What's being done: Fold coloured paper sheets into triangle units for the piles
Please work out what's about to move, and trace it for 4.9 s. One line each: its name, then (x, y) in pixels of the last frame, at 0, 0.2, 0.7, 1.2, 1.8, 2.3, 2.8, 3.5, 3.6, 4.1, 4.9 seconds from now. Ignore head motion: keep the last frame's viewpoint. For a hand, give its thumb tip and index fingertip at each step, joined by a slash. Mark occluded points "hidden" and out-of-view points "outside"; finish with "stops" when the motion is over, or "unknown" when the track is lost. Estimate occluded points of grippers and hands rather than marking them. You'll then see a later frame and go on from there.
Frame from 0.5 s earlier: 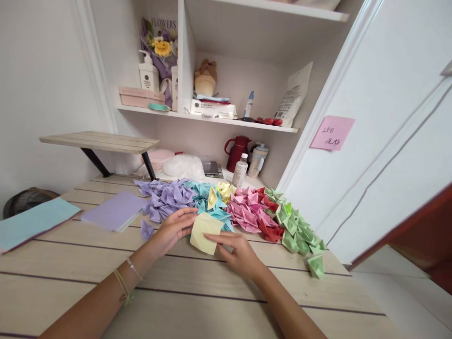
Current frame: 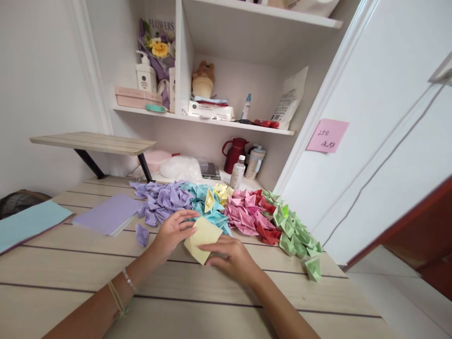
yellow paper sheet: (203, 239) (209, 238) (215, 228) (213, 227) (198, 243) (207, 236) (204, 239) (209, 239) (208, 237) (204, 237) (201, 234)
left hand: (197, 228)/(194, 214) (199, 233)/(199, 218) (202, 234)/(199, 232) (205, 242)/(200, 246) (201, 242)/(205, 226) (206, 242)/(196, 207) (207, 252)/(208, 225) (200, 234)/(200, 235) (198, 230)/(198, 231) (200, 235)/(202, 224) (203, 240)/(203, 233)
right hand: (206, 263)/(200, 248) (211, 255)/(203, 239) (212, 246)/(213, 245) (221, 231)/(225, 215) (209, 260)/(206, 251) (213, 238)/(218, 227) (208, 244)/(211, 228) (221, 235)/(219, 233) (222, 231)/(218, 235) (212, 253)/(212, 231) (220, 240)/(212, 237)

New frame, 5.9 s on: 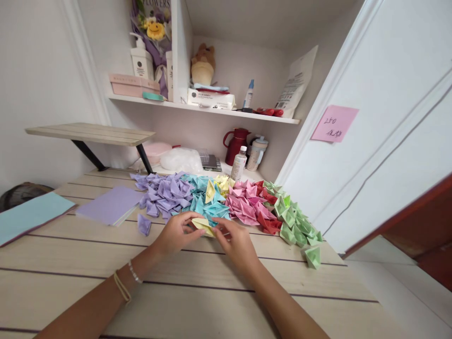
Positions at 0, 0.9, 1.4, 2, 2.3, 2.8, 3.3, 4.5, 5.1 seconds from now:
yellow paper sheet: (203, 226) (210, 224) (205, 231) (206, 224) (205, 223) (206, 227) (209, 228) (206, 235) (207, 228)
right hand: (215, 231)/(211, 220) (218, 229)/(217, 222) (214, 230)/(212, 227) (216, 233)/(210, 223) (214, 234)/(208, 222) (214, 235)/(207, 224) (215, 232)/(215, 227) (212, 233)/(209, 235) (208, 239)/(211, 226)

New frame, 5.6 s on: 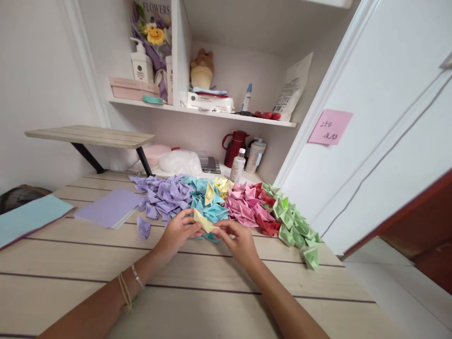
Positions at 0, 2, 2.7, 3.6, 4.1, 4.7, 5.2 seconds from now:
light blue paper sheet: (29, 218) outside (180, 212) (199, 207) (197, 209) (209, 216) (202, 211)
left hand: (202, 225)/(198, 213) (209, 239)/(212, 235) (192, 217)/(187, 198) (197, 219)/(196, 209) (199, 226)/(195, 219) (198, 221)/(197, 222) (197, 225)/(196, 219)
right hand: (216, 232)/(214, 229) outside/(7, 203) (218, 221)/(211, 222) (211, 234)/(201, 225) (212, 224)/(214, 221) (213, 223)/(214, 230) (214, 225)/(214, 227)

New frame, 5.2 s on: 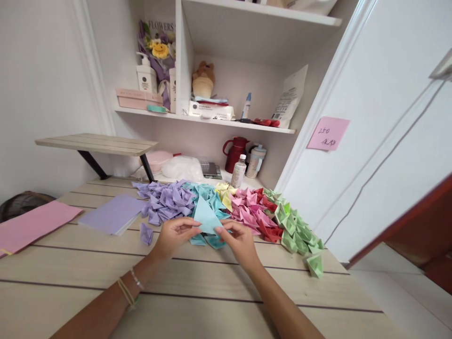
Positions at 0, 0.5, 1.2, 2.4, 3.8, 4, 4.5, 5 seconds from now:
light blue paper sheet: (206, 218) (208, 230) (208, 247) (210, 233) (204, 227) (204, 227) (211, 226) (208, 232)
right hand: (217, 232)/(218, 233) (215, 235)/(218, 223) (216, 241)/(206, 237) (221, 226)/(222, 226) (212, 237)/(209, 228) (213, 235)/(211, 227) (218, 233)/(218, 229) (217, 231)/(215, 231)

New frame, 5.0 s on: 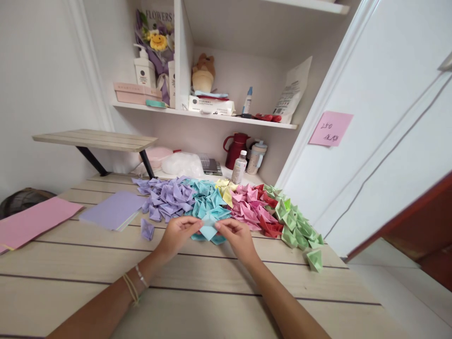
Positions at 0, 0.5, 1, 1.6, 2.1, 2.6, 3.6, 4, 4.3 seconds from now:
light blue paper sheet: (208, 228) (208, 226) (206, 224) (207, 227) (210, 227) (209, 228) (212, 225) (201, 224) (204, 218)
left hand: (204, 226)/(204, 225) (206, 231)/(205, 223) (205, 229)/(205, 223) (203, 231)/(204, 224) (204, 230)/(207, 223) (205, 230)/(206, 224) (206, 229)/(206, 219) (205, 224)/(201, 222) (204, 224)/(202, 216)
right hand: (217, 226)/(216, 226) (213, 234)/(210, 224) (213, 233)/(209, 224) (215, 234)/(211, 226) (216, 229)/(216, 225) (212, 233)/(214, 223) (218, 231)/(215, 231) (210, 233)/(211, 224) (216, 228)/(214, 227)

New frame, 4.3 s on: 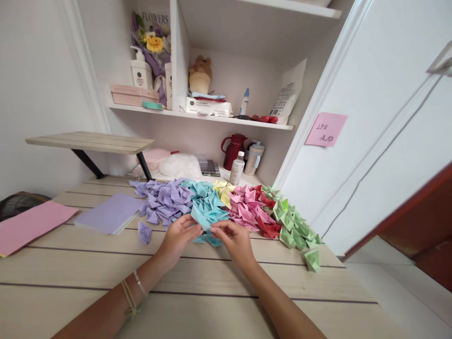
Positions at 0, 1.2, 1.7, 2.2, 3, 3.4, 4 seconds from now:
pink paper sheet: (32, 226) (32, 226) (22, 229) (152, 195) (209, 218) (208, 224) (209, 222)
right hand: (213, 230)/(212, 228) (74, 224)/(64, 212) (35, 239)/(45, 240) (174, 198)/(173, 196) (230, 230)/(231, 221) (221, 242)/(218, 233) (221, 236)/(219, 235)

